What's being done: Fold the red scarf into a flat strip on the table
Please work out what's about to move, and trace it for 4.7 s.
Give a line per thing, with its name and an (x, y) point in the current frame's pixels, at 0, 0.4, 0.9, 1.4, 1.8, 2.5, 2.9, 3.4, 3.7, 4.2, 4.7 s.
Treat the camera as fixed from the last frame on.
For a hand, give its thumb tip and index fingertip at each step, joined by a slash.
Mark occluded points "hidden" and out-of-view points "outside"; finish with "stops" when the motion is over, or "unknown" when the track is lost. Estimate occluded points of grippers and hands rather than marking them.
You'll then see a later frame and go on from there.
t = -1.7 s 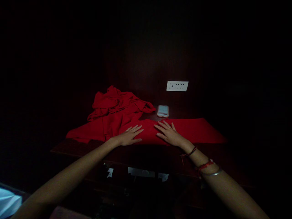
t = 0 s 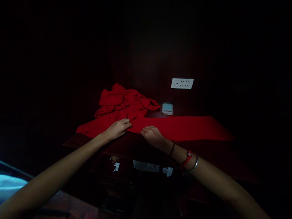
red scarf: (148, 125) (147, 126) (147, 128) (148, 129) (150, 128) (150, 128) (148, 128) (148, 124) (160, 119) (183, 128) (159, 123)
left hand: (126, 127)/(130, 129) (120, 130)/(125, 130) (119, 130)/(123, 132) (128, 135)/(129, 135) (146, 121)/(148, 121) (147, 121)/(149, 116) (147, 120)/(147, 121) (153, 115)/(154, 113) (174, 98)/(176, 96) (205, 106)/(207, 105) (197, 130)/(196, 121)
right hand: (143, 135)/(143, 135) (148, 136)/(147, 138) (154, 139)/(150, 139) (157, 143)/(154, 144) (159, 141)/(159, 144) (159, 141)/(159, 144) (158, 137)/(156, 138) (162, 132)/(158, 129) (192, 121)/(182, 115) (224, 129)/(218, 128) (223, 136)/(221, 134)

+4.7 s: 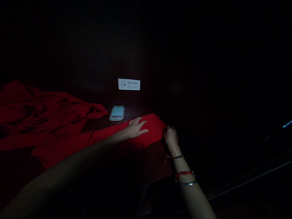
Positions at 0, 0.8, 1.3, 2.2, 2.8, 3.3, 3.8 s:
red scarf: (105, 134) (94, 138) (94, 138) (93, 140) (94, 140) (93, 140) (91, 136)
left hand: (147, 131)/(146, 122) (129, 129)/(135, 125) (129, 139)/(133, 139) (134, 143)/(134, 143) (135, 140)/(139, 141) (135, 145)/(140, 133) (125, 137)/(125, 126)
right hand: (167, 131)/(165, 130) (166, 125)/(162, 122) (151, 131)/(150, 129) (154, 136)/(152, 137) (162, 130)/(162, 132) (156, 129)/(154, 128) (143, 131)/(146, 124)

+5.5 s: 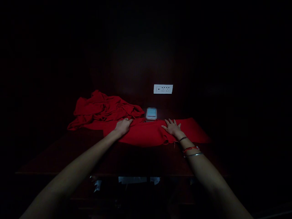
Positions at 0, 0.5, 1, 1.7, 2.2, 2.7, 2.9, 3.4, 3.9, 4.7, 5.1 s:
red scarf: (144, 133) (130, 133) (136, 134) (123, 132) (121, 132) (121, 133) (121, 132) (119, 132) (120, 133) (118, 132) (117, 128)

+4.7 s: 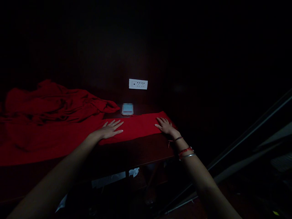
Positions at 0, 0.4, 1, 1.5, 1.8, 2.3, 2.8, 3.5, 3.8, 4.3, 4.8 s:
red scarf: (87, 131) (85, 128) (98, 135) (100, 131) (98, 133) (89, 128) (91, 124) (85, 123) (89, 126) stops
left hand: (122, 130)/(123, 122) (108, 130)/(113, 125) (120, 120)/(118, 119) (118, 112)/(116, 115) (117, 115)/(115, 117) (122, 117)/(122, 113) (104, 137)/(112, 129) (99, 135)/(108, 129) (141, 136)/(143, 129) (142, 131)/(143, 131) (143, 128)/(144, 128)
right hand: (156, 124)/(158, 118) (155, 125)/(156, 120) (155, 114)/(153, 114) (154, 115)/(151, 113) (152, 115)/(151, 115) (156, 114)/(155, 112) (161, 132)/(158, 123) (165, 130)/(164, 131) (161, 129)/(159, 129) stops

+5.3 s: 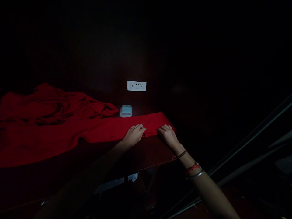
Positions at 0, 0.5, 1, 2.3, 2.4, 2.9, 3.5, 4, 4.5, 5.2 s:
red scarf: (87, 131) (87, 131) (87, 130) (90, 130) (89, 130) (88, 130) (87, 130) (86, 129) (88, 133) (96, 126)
left hand: (142, 132)/(144, 132) (147, 132)/(148, 130) (143, 134)/(147, 135) (143, 130)/(143, 123) (143, 133)/(143, 124) (144, 136)/(139, 125) (123, 129)/(122, 121) (111, 133)/(113, 126) (120, 135)/(120, 126) (111, 140)/(115, 135)
right hand: (159, 132)/(157, 130) (160, 130)/(159, 130) (168, 130)/(165, 130) (152, 118)/(155, 113) (150, 121)/(152, 115) (145, 124)/(148, 117) (150, 119)/(153, 113) (158, 118)/(160, 115) (131, 131)/(132, 123) (128, 139)/(127, 139)

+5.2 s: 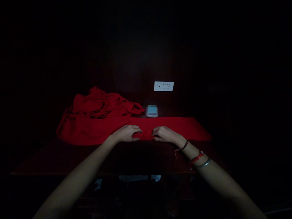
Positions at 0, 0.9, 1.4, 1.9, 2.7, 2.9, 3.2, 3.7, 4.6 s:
red scarf: (128, 123) (129, 124) (130, 124) (129, 123) (125, 126) (125, 124) (124, 126) (122, 129) (122, 127)
left hand: (139, 138)/(142, 134) (135, 134)/(141, 133) (134, 131)/(134, 134) (134, 134)/(134, 136) (137, 137)/(138, 128) (135, 139)/(137, 129) (149, 133)/(149, 124) (151, 136)/(152, 128) (150, 133)/(148, 124)
right hand: (154, 139)/(152, 139) (156, 135)/(155, 136) (158, 133)/(156, 134) (160, 133)/(157, 136) (158, 135)/(156, 128) (159, 133)/(158, 127) (163, 130)/(161, 124) (170, 127)/(170, 122) (170, 124)/(172, 119)

